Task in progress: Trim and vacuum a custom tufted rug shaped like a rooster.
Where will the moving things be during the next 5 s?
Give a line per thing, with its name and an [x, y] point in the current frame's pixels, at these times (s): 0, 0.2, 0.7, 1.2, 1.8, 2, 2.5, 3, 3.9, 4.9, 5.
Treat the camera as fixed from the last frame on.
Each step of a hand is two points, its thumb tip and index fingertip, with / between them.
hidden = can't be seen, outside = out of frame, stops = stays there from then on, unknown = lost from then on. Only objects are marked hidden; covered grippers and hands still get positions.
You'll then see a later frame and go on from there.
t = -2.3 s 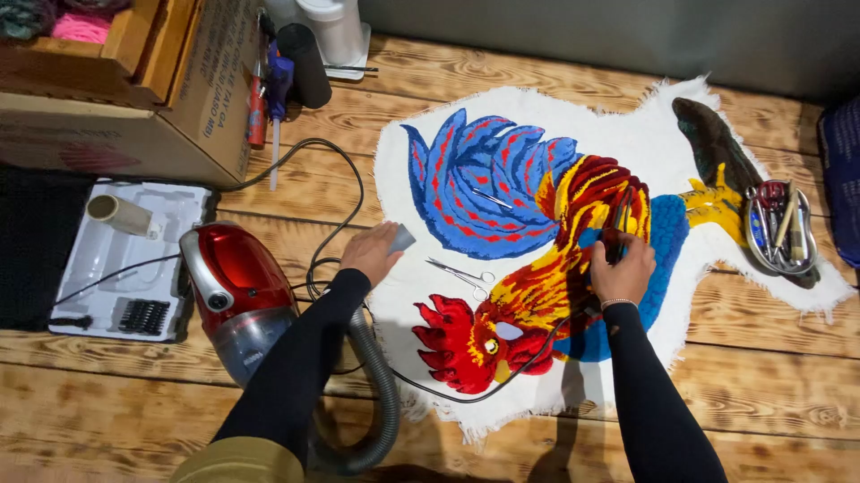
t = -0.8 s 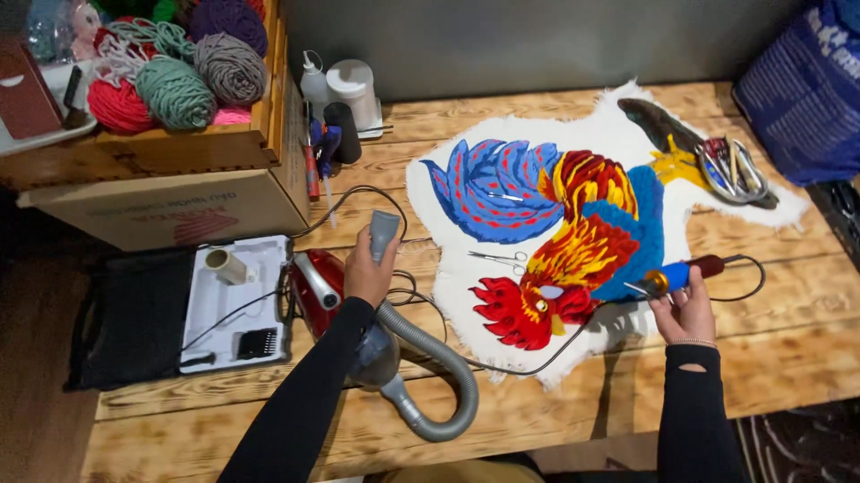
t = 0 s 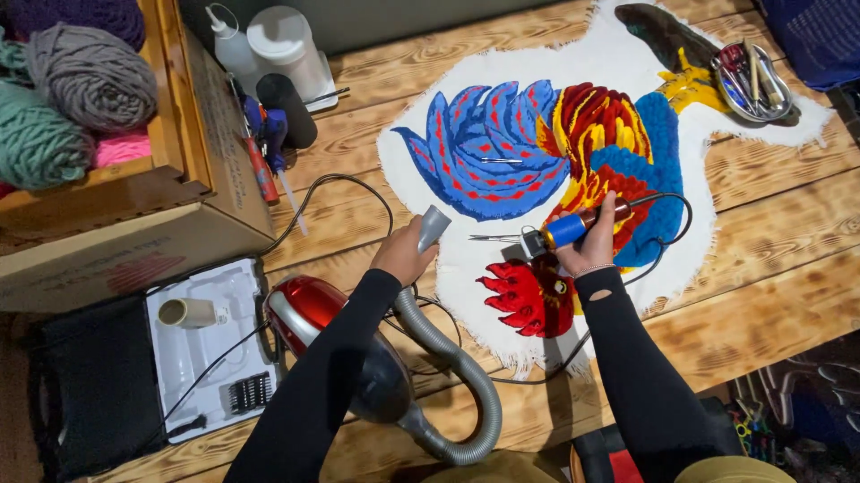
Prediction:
blue and dark red electric clipper: [570, 228] [555, 226] [557, 223] [544, 241] [522, 260] [522, 261] [520, 261] [518, 261] [518, 260] [510, 254] [510, 254]
red vacuum's grey hose with nozzle: [430, 228] [438, 235] [440, 237] [448, 249] [452, 244] [454, 244] [452, 250] stops
left hand: [436, 248]/[420, 227] [437, 259]/[425, 238] [439, 259]/[422, 223] [445, 269]/[429, 234] [449, 263]/[433, 232] [451, 263]/[434, 233] [445, 265]/[435, 232] [442, 266]/[432, 235] stops
right hand: [615, 194]/[577, 208] [583, 195]/[571, 207] [571, 202]/[555, 201] [527, 245]/[536, 229] [499, 262]/[523, 243] [497, 263]/[519, 245] [496, 263]/[517, 245] [495, 264]/[516, 244] [495, 264]/[516, 244] [488, 262]/[508, 237] [487, 262]/[506, 236]

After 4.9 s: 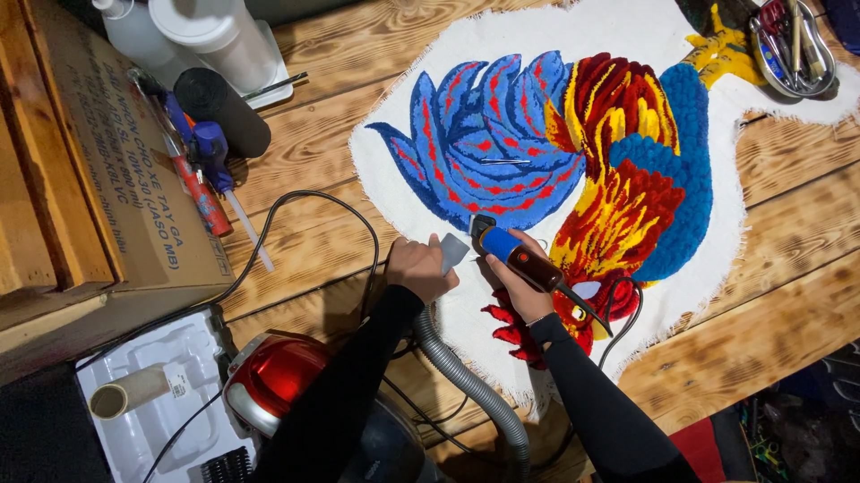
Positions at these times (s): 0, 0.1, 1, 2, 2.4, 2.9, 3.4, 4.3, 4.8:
blue and dark red electric clipper: [512, 251] [511, 251] [511, 249] [531, 253] [543, 255] [512, 258] [508, 254] [507, 250] [516, 250]
left hand: [444, 268]/[431, 236] [445, 271]/[430, 240] [447, 269]/[431, 237] [462, 265]/[443, 261] [443, 260]/[428, 263] [445, 264]/[428, 263] [445, 267]/[426, 266] [441, 269]/[423, 265] [451, 263]/[433, 261]
right hand: [490, 261]/[508, 233] [488, 262]/[506, 233] [488, 260]/[506, 231] [509, 258]/[528, 233] [522, 259]/[542, 236] [494, 270]/[511, 242] [487, 265]/[505, 235] [488, 261]/[505, 234] [500, 257]/[515, 234]

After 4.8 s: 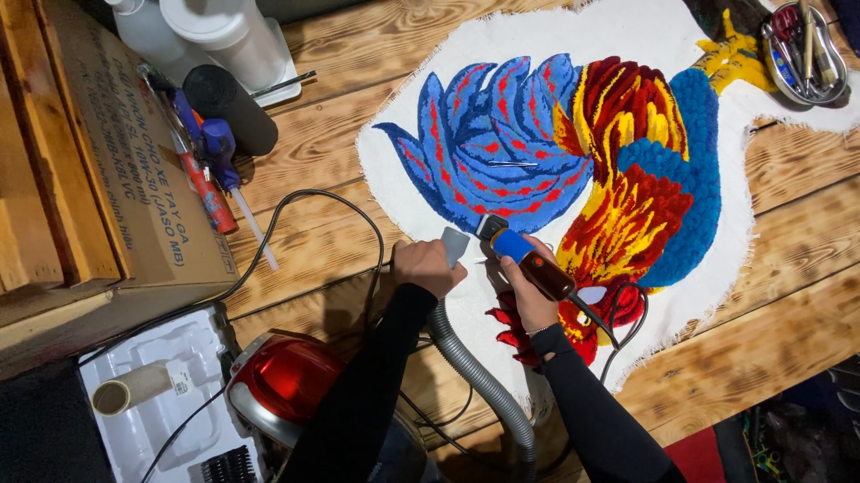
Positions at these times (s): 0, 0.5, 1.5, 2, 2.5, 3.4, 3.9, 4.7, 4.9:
blue and dark red electric clipper: [523, 255] [514, 251] [514, 254] [513, 255] [513, 256] [512, 254] [507, 251] [504, 249] [501, 247]
right hand: [506, 261]/[522, 239] [495, 258]/[512, 234] [494, 261]/[512, 237] [493, 261]/[511, 237] [491, 262]/[511, 239] [490, 261]/[510, 239] [486, 256]/[507, 235] stops

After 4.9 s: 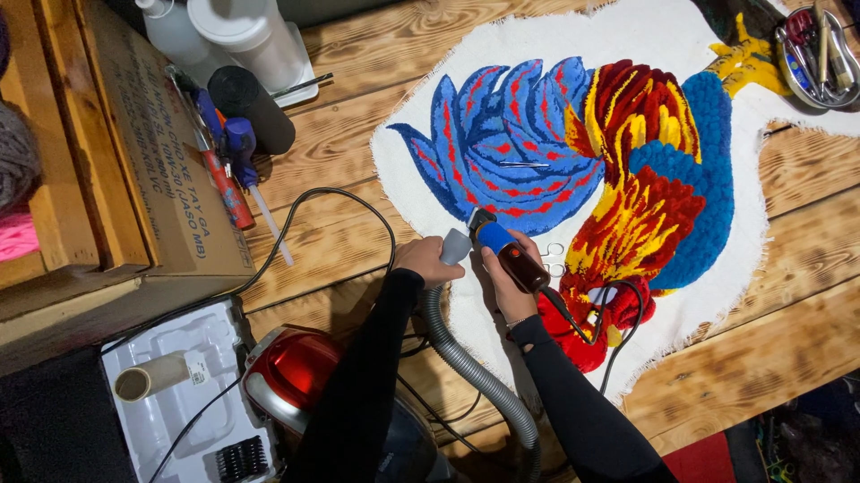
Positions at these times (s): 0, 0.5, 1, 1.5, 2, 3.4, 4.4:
blue and dark red electric clipper: [507, 248] [507, 251] [503, 247] [497, 238] [582, 258] [590, 267] [592, 263]
red vacuum's grey hose with nozzle: [454, 247] [454, 248] [454, 247] [453, 248] [445, 241] [459, 243] [458, 229]
left hand: [459, 272]/[439, 260] [459, 272]/[439, 259] [458, 273]/[439, 261] [458, 274]/[438, 259] [460, 259]/[436, 260] [466, 257]/[442, 253] [468, 245]/[445, 235]
right hand: [485, 254]/[507, 235] [486, 256]/[509, 237] [482, 251]/[503, 232] [480, 244]/[499, 222] [575, 263]/[570, 256] [593, 266]/[582, 263] [596, 265]/[583, 259]

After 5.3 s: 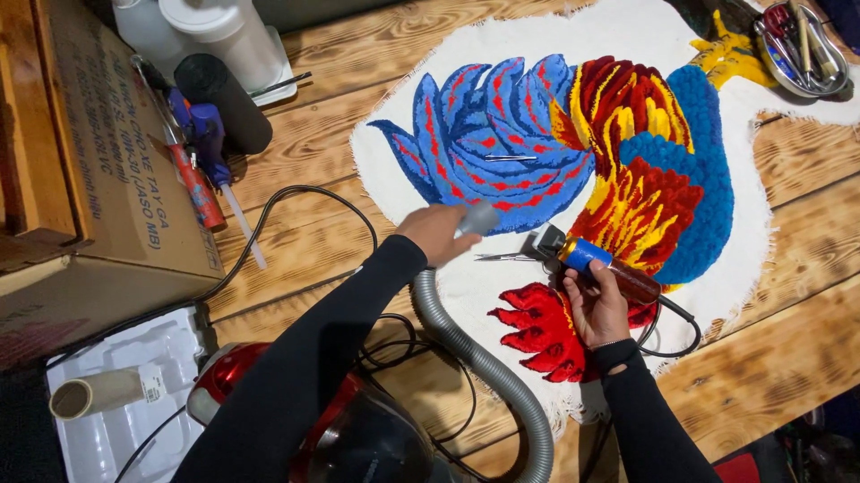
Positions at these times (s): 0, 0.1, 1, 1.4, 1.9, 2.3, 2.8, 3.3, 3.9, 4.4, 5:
blue and dark red electric clipper: [595, 262] [595, 262] [606, 268] [654, 231] stops
red vacuum's grey hose with nozzle: [476, 221] [479, 239] [444, 240] [471, 242] [462, 246] [455, 241] [451, 239] [455, 242] stops
small silver scissors: [508, 256] [508, 256] [508, 256] [508, 256] [508, 256] [517, 243] [509, 251] [530, 236] [514, 253] stops
left hand: [471, 234]/[451, 220] [479, 254]/[467, 226] [446, 258]/[420, 252] [474, 260]/[450, 252] [465, 263]/[440, 257] [459, 259]/[433, 254] [452, 257]/[426, 252] [457, 258]/[430, 254] [456, 261]/[440, 238] stops
right hand: [599, 264]/[586, 260] [596, 262]/[584, 258] [638, 263]/[601, 253] [681, 208]/[653, 223] [579, 254]/[583, 245] [547, 256]/[539, 243] [537, 262]/[529, 245] [542, 276]/[547, 263] [522, 293]/[537, 299] stops

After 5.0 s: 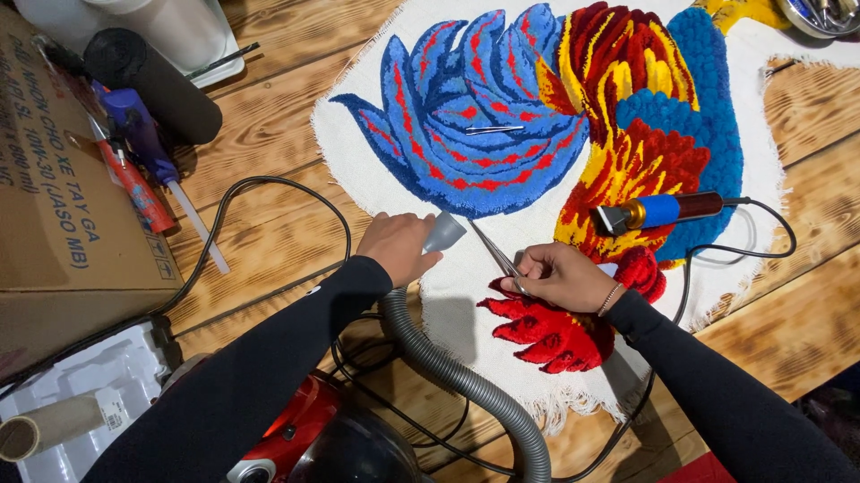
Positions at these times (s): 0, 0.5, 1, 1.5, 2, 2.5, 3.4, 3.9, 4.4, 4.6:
right hand: [508, 286]/[529, 290] [508, 291]/[542, 287] [506, 286]/[536, 288] [506, 285]/[535, 285] [506, 287]/[539, 283] [507, 286]/[533, 285] [508, 286]/[542, 280] [513, 281]/[543, 273] [514, 279]/[550, 267] [513, 278]/[548, 266]

